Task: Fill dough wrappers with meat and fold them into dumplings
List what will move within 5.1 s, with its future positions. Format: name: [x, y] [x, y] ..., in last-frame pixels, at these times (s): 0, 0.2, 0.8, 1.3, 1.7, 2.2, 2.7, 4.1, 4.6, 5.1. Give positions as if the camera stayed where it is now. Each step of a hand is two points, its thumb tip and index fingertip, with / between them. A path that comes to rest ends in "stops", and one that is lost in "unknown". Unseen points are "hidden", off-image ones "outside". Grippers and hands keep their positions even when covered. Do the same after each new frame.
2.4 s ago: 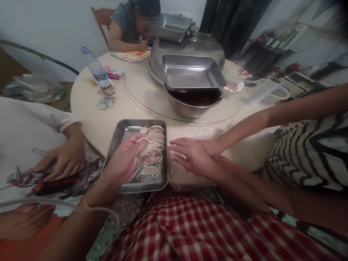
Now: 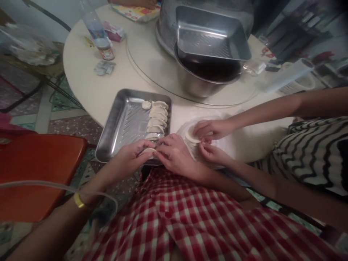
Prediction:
left hand: [154, 153]/[155, 150] [152, 154]/[156, 152] [145, 155]/[143, 156] [142, 152]/[139, 154] [143, 150]/[140, 156] [144, 152]/[141, 154] [147, 149]/[141, 155] unknown
right hand: [154, 153]/[154, 154] [153, 156]/[155, 158] [155, 156]/[159, 159] [161, 152]/[161, 154] [186, 146]/[182, 147] [203, 143]/[199, 142] [206, 143]/[202, 143] [235, 163]/[230, 170] [268, 177]/[258, 179] [245, 163]/[241, 160]

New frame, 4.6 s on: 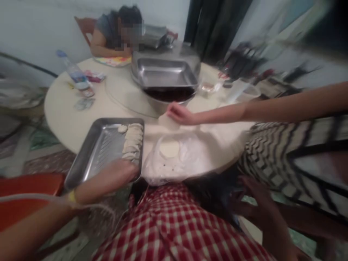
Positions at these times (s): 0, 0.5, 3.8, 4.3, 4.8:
right hand: [244, 177]/[238, 181] [219, 167]/[217, 165] [212, 169]/[210, 167] stops

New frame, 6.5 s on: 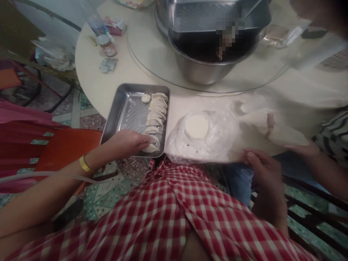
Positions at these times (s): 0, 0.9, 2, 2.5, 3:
left hand: [148, 142]/[145, 146] [151, 147]/[151, 146] [150, 144]/[150, 142] [146, 144]/[144, 141] [143, 144]/[139, 146]
right hand: [246, 153]/[242, 150] [245, 153]/[240, 150] [248, 154]/[245, 152] [254, 157]/[250, 154] [252, 157]/[249, 153]

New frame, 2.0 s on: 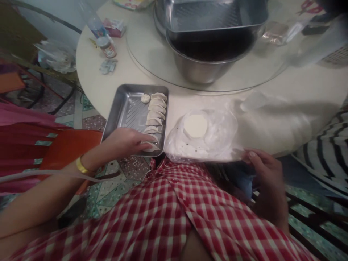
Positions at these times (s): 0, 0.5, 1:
left hand: [150, 143]/[150, 142] [146, 144]/[144, 141] [143, 144]/[139, 145]

